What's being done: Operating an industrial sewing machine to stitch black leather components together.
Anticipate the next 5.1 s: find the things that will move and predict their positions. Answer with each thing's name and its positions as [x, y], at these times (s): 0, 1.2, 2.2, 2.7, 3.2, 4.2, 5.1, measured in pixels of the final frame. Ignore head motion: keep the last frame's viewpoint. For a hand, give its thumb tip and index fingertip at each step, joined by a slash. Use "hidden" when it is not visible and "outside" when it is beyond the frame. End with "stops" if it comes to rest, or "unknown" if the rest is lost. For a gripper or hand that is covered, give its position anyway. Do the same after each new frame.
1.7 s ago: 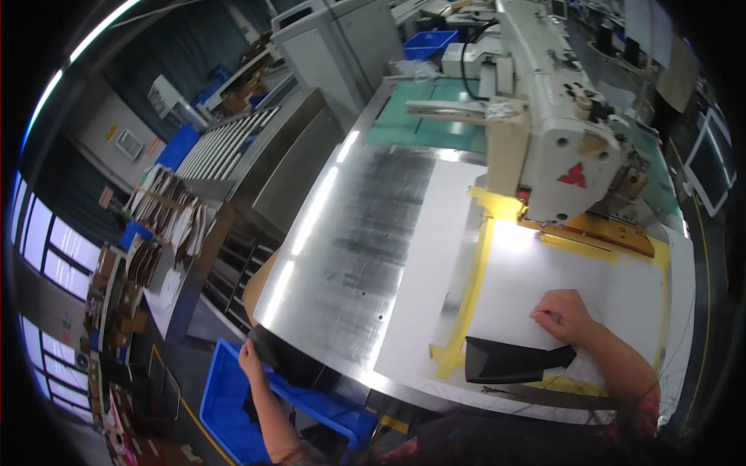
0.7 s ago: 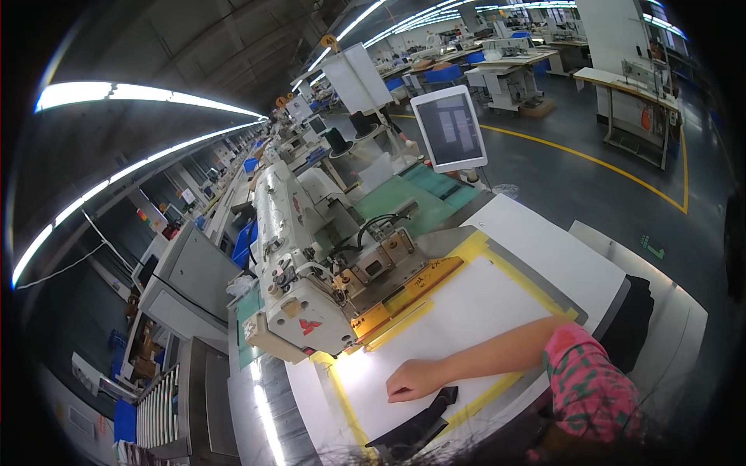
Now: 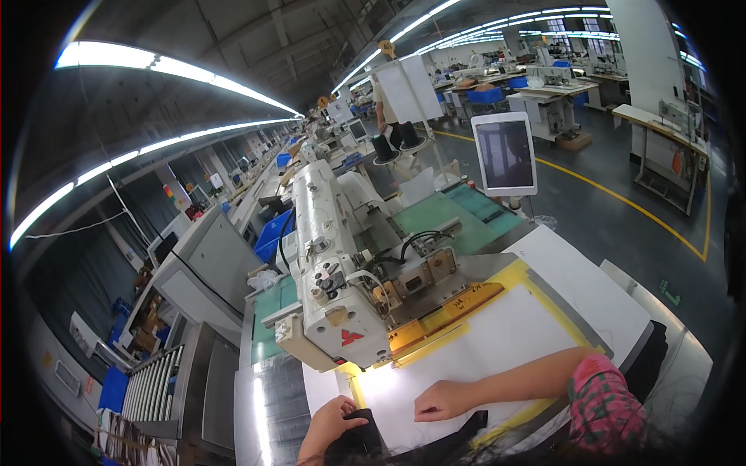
black rounded rectangular leather piece: [364, 433] [429, 361] [425, 348] stops
left hand: [365, 421]/[351, 406] [383, 403]/[382, 393] [438, 392]/[421, 365] [435, 391]/[421, 362] [437, 390]/[425, 363] [428, 393]/[415, 367] [429, 390]/[416, 366]
right hand: [419, 420]/[423, 417] [462, 357]/[447, 345] [458, 374]/[452, 344] [456, 369]/[452, 339] unknown

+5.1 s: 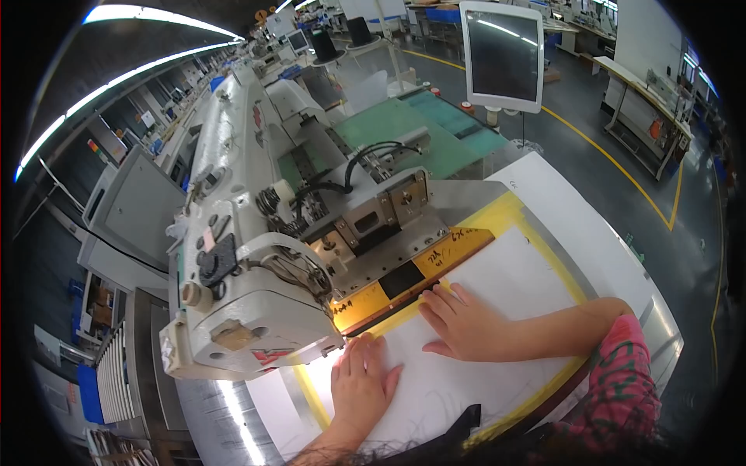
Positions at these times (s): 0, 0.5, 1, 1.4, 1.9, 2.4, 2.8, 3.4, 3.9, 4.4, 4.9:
black leather panel with a tab: [443, 440] [441, 434] [445, 418] [449, 419] [439, 436] [433, 383] [416, 358] [413, 353] [419, 350] [407, 349] [406, 350]
left hand: [396, 369]/[377, 340] [406, 416]/[407, 385] [404, 417]/[408, 386] [405, 422]/[417, 395] [414, 433]/[435, 404] [409, 378]/[410, 345] [400, 378]/[394, 354] [400, 374]/[379, 342] [400, 373]/[379, 341] [399, 373]/[375, 340] [398, 371]/[377, 335]
right hand: [426, 346]/[426, 305] [457, 416]/[444, 417] [450, 383]/[451, 385] [454, 384]/[454, 382] [465, 381]/[461, 380] [421, 343]/[417, 335] [397, 321]/[408, 313] [397, 312]/[412, 303] [401, 309]/[417, 296] [413, 359]/[400, 327] [407, 359]/[390, 327]

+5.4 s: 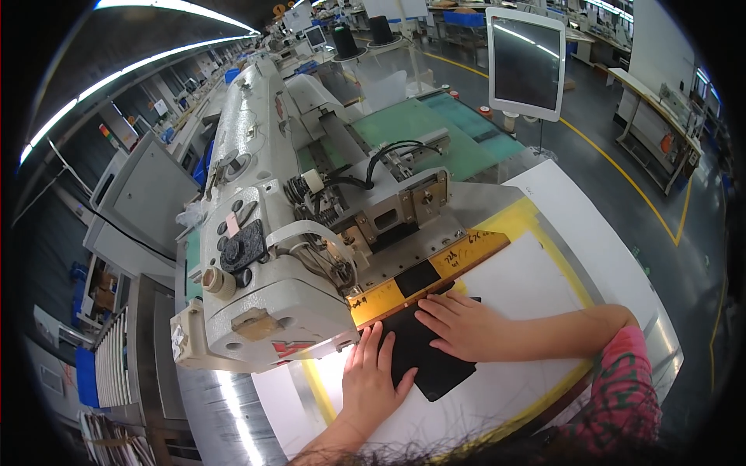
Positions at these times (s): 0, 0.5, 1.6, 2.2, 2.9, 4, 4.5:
black leather panel with a tab: [420, 346] [418, 349] [416, 350] [417, 351] [414, 351] [421, 361] [428, 354]
right hand: [431, 346]/[419, 312] [432, 345]/[421, 311] [431, 349]/[423, 315] [439, 345]/[429, 312] [436, 346]/[427, 311] [440, 351]/[428, 321] [471, 316]/[449, 307]

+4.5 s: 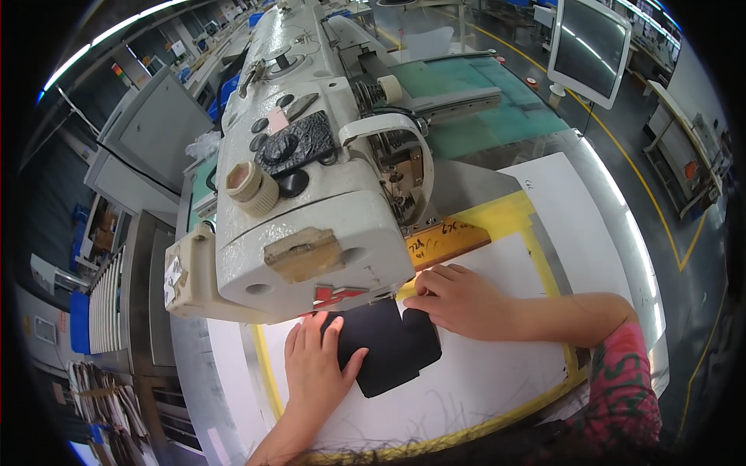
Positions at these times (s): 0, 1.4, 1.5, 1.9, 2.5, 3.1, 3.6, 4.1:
left hand: [360, 349]/[338, 316] [410, 334]/[404, 300] stops
right hand: [433, 312]/[409, 297] [410, 281]/[417, 278] [413, 285]/[415, 272] [436, 311]/[423, 299] [433, 317]/[421, 298] [432, 316]/[419, 298] [430, 310]/[419, 294] [412, 278]/[418, 271]

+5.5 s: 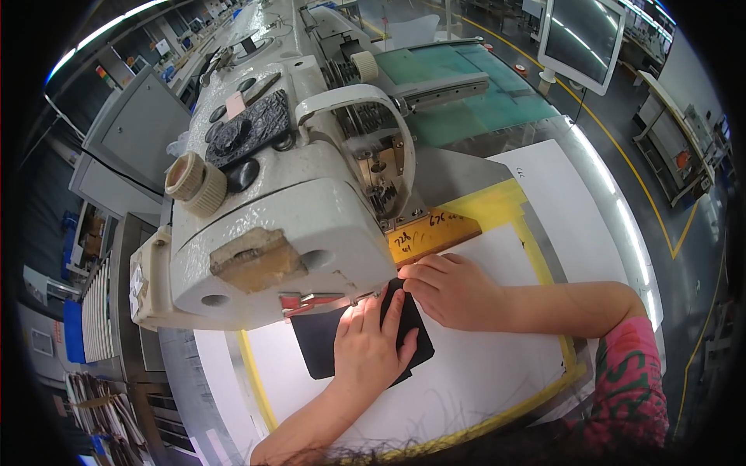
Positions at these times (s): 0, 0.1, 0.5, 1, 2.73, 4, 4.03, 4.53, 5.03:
black leather panel with a tab: [356, 337] [356, 336] [356, 335] [355, 334] [594, 410] hidden hidden hidden hidden
right hand: [422, 297]/[413, 283] [421, 297]/[412, 283] [420, 294]/[411, 281] [419, 294]/[416, 285] [628, 393]/[623, 371] [497, 439]/[494, 435] [481, 431]/[478, 429] [344, 423]/[340, 425] [343, 426]/[339, 429]

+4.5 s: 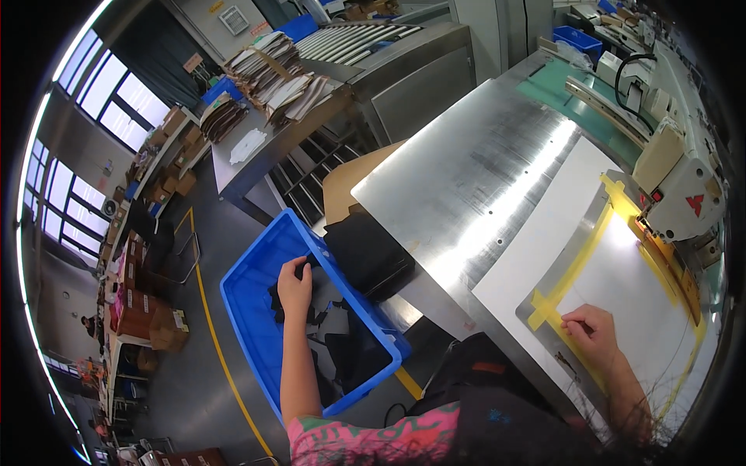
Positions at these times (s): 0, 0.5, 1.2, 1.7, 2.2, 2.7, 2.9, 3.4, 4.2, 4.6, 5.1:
bunch of black leather panels: [332, 338] [332, 338] [338, 331] [344, 329] [291, 305] [567, 307] [617, 362] [594, 353] [573, 349] stops
left hand: [305, 265]/[301, 258] [336, 333]/[308, 321] [350, 337]/[320, 312] [365, 328]/[360, 317] [270, 287]/[265, 279] [458, 280]/[460, 245] [563, 341]/[567, 327] [592, 353]/[624, 304] [359, 254]/[346, 244] [360, 252]/[352, 246] [352, 238]/[347, 246]
right hand: [570, 325]/[566, 323] [574, 325]/[572, 324] [572, 326]/[569, 324] [567, 326]/[564, 324] [568, 325]/[565, 323] [592, 291]/[587, 284] [617, 299]/[611, 294] [613, 324]/[611, 318] [626, 308]/[620, 308] [621, 309]/[619, 307] [619, 311]/[617, 306]

